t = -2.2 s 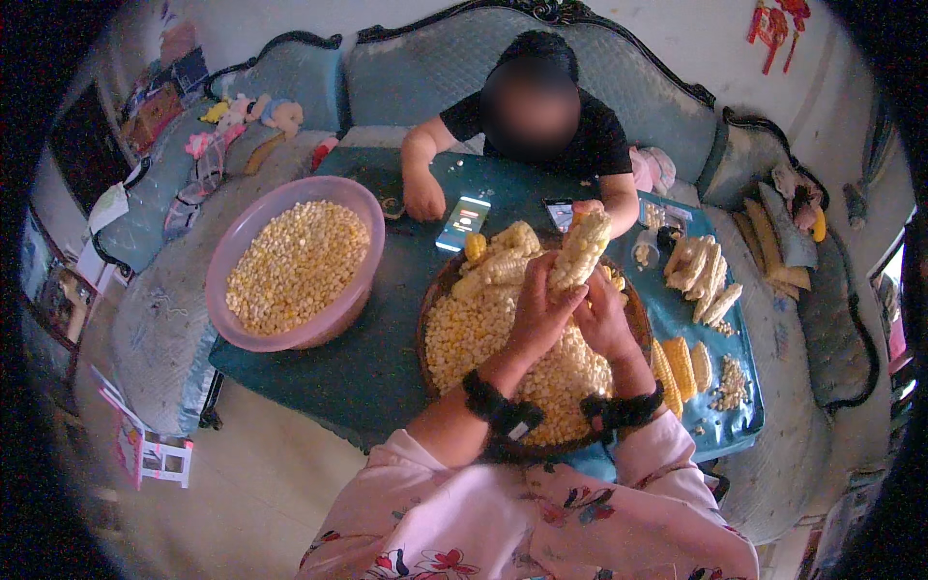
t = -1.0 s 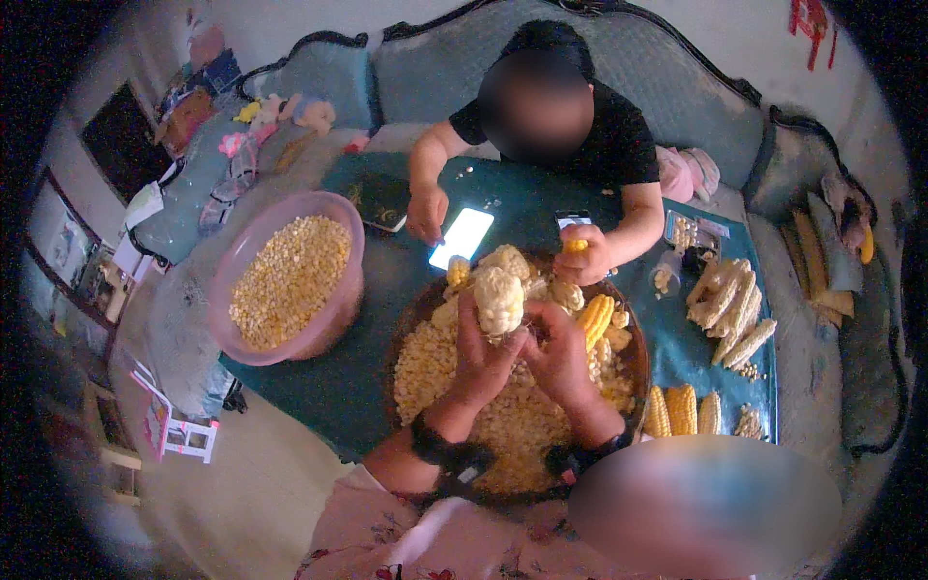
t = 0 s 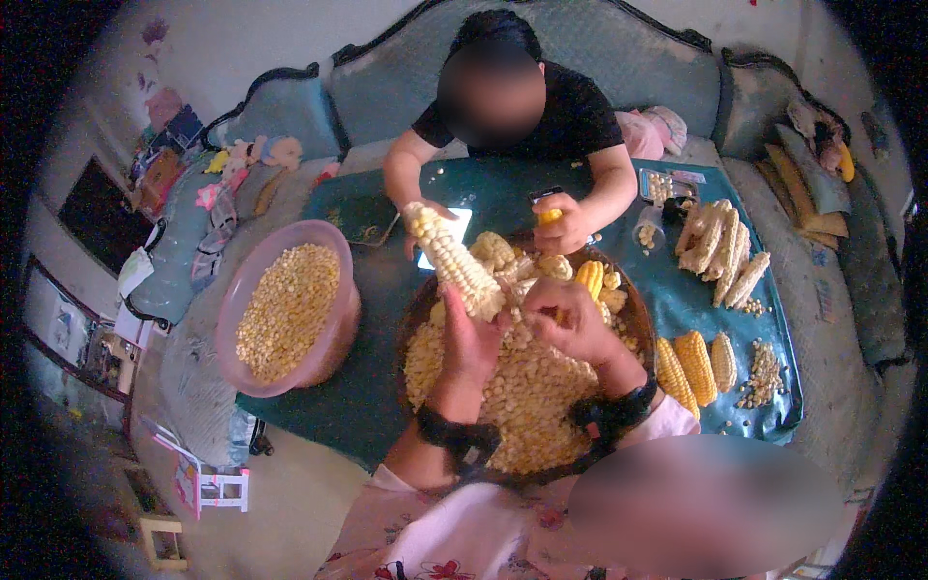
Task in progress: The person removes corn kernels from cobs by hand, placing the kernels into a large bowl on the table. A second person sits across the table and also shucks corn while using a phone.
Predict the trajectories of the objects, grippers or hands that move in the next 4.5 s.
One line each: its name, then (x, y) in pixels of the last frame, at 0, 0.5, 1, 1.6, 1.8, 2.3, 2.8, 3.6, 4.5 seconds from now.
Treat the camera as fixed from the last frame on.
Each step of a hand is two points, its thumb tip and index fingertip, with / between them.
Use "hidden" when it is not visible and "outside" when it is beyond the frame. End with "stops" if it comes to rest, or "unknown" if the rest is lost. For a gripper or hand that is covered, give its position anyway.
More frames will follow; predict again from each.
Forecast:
pale white corn cob: (455, 264) (470, 268) (467, 265) (470, 259) (472, 262) (477, 265) (479, 258) (464, 265) (470, 263)
left hand: (438, 286)/(477, 263) (505, 306)/(500, 273) (489, 294)/(488, 274) (508, 306)/(483, 266) (493, 295)/(474, 263) (499, 297)/(466, 268) (501, 295)/(467, 266) (498, 298)/(491, 273) (508, 303)/(488, 269)
right hand: (533, 317)/(533, 310) (535, 287)/(537, 291) (526, 291)/(525, 288) (522, 298)/(522, 281) (518, 303)/(520, 276) (512, 308)/(518, 292) (516, 310)/(524, 284) (522, 300)/(519, 293) (523, 295)/(520, 288)

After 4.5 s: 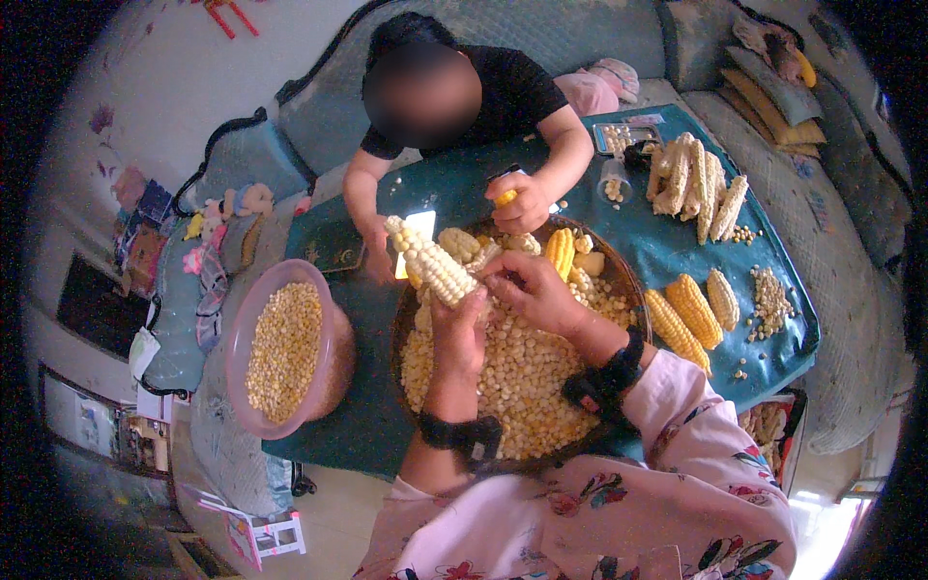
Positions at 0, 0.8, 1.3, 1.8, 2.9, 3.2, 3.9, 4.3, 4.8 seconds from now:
pale white corn cob: (434, 264) (444, 261) (423, 264) (429, 266) (446, 259) (431, 265) (459, 252) (436, 256) (432, 258)
left hand: (480, 294)/(456, 265) (476, 293)/(441, 266) (449, 287)/(420, 267) (465, 288)/(456, 270) (482, 289)/(440, 262) (463, 288)/(428, 264) (483, 290)/(445, 256) (465, 287)/(430, 258) (457, 287)/(425, 263)
right hand: (492, 283)/(488, 277) (492, 292)/(491, 278) (495, 308)/(491, 298) (492, 292)/(491, 284) (494, 292)/(495, 274) (483, 297)/(487, 281) (491, 292)/(489, 269) (487, 293)/(485, 273) (492, 318)/(489, 315)

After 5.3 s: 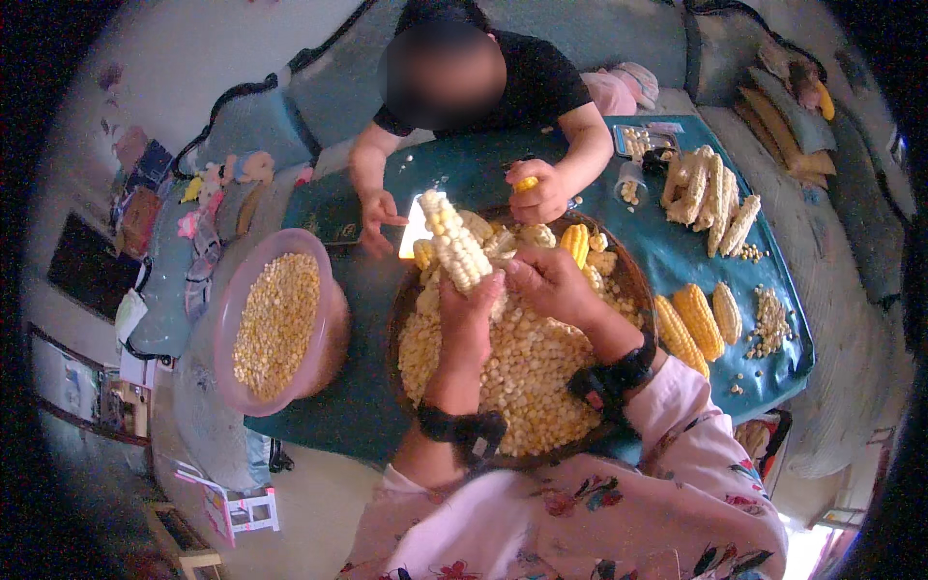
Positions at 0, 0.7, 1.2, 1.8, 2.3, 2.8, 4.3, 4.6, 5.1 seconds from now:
pale white corn cob: (458, 246) (485, 247) (487, 256) (469, 250) (481, 248) (501, 250) (477, 247) stops
left hand: (499, 275)/(466, 244) (519, 281)/(496, 254) (514, 294)/(489, 251) (496, 276)/(473, 247) (504, 281)/(490, 254) (524, 297)/(508, 258) (510, 278)/(484, 248) (502, 296)/(490, 251) (496, 288)/(485, 248)
right hand: (508, 269)/(511, 275) (516, 261)/(522, 275) (518, 260)/(521, 274) stops

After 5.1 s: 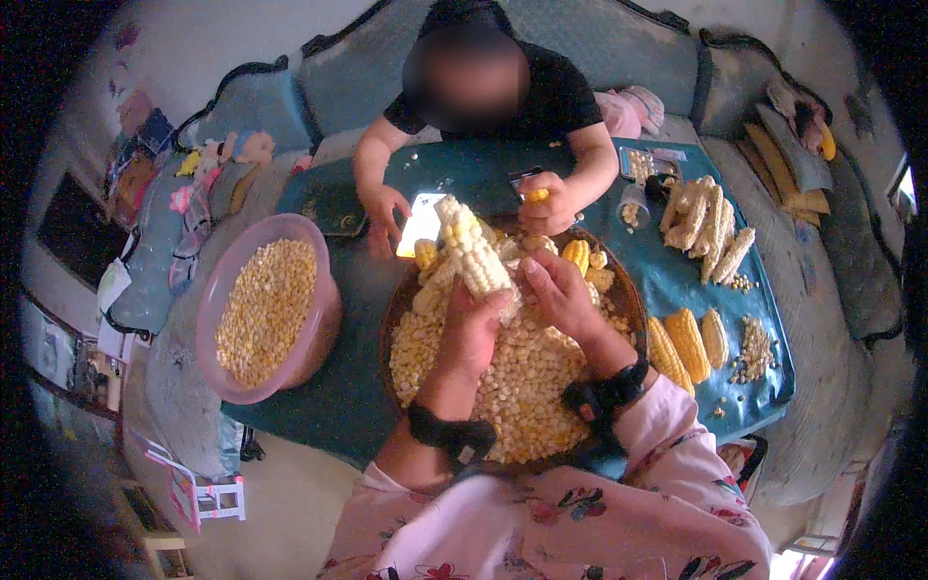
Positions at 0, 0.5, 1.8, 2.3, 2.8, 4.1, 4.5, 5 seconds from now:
pale white corn cob: (477, 255) (467, 256) (495, 255) (477, 244) (496, 238) (465, 270) (461, 263) (477, 270)
left hand: (500, 294)/(490, 253) (488, 285)/(487, 254) (519, 294)/(496, 252) (515, 291)/(478, 246) (517, 296)/(490, 248) (484, 302)/(486, 266) (487, 291)/(482, 257) (503, 311)/(498, 270)
right hand: (527, 264)/(523, 278) (525, 265)/(523, 277) (528, 262)/(527, 278) (507, 302)/(512, 253) (516, 280)/(513, 260) (520, 282)/(517, 274) stops

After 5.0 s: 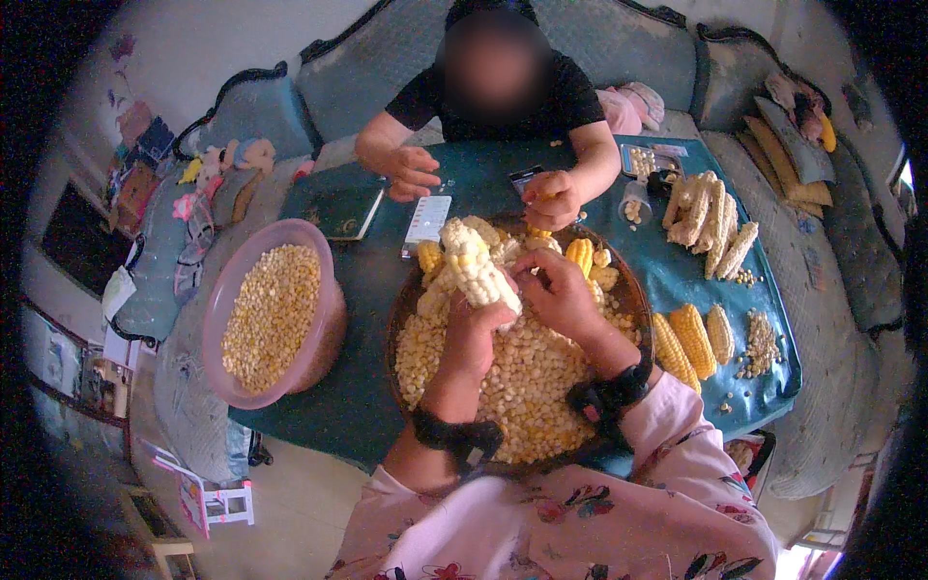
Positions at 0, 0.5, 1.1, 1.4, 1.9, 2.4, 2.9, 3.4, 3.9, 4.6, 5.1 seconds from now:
pale white corn cob: (480, 271) (475, 268) (461, 267) (469, 270) (467, 268) (465, 272) (465, 274) (466, 278) (468, 256) (492, 264) (467, 277)
left hand: (507, 311)/(501, 271) (504, 291)/(496, 269) (476, 278)/(477, 260) (490, 282)/(490, 264) (484, 282)/(485, 261) (492, 290)/(488, 261) (489, 299)/(485, 256) (488, 312)/(485, 260) (501, 288)/(480, 246) (510, 301)/(479, 251) (493, 301)/(495, 263)
right hand: (524, 279)/(520, 269) (525, 280)/(521, 270) (524, 282)/(518, 272) (524, 280)/(518, 273) (522, 282)/(517, 272) (523, 280)/(518, 275) (525, 280)/(519, 273) (516, 294)/(511, 272) (519, 292)/(522, 253) (525, 286)/(506, 252) (510, 312)/(491, 265)

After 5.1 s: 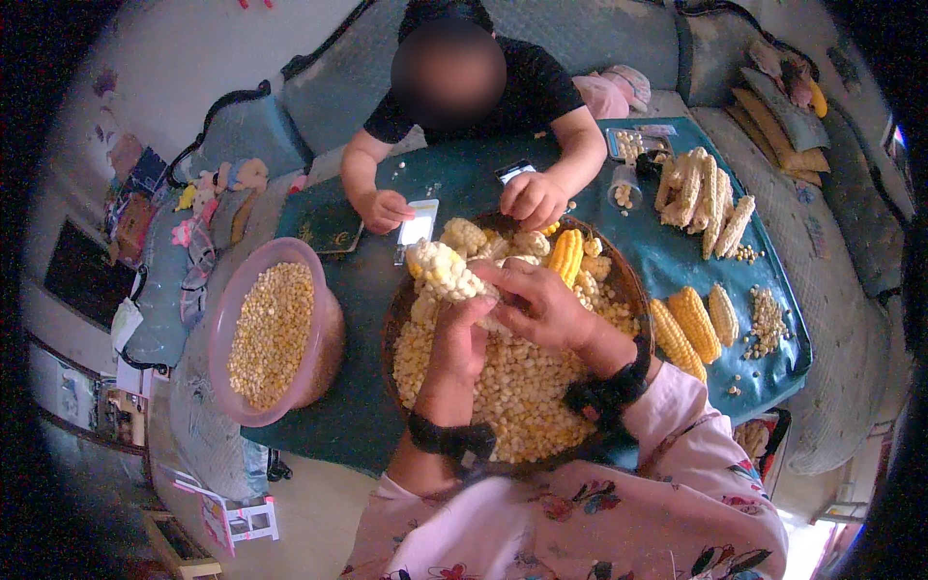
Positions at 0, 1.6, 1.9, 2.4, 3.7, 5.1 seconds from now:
left hand: (482, 301)/(483, 263) (464, 289)/(465, 260) (458, 287)/(467, 253) (444, 278)/(466, 259) (450, 269)/(443, 247) (458, 286)/(448, 255)
right hand: (500, 311)/(476, 266) (487, 326)/(478, 270) (489, 323)/(481, 265) (489, 318)/(481, 264) (498, 298)/(496, 249) unknown

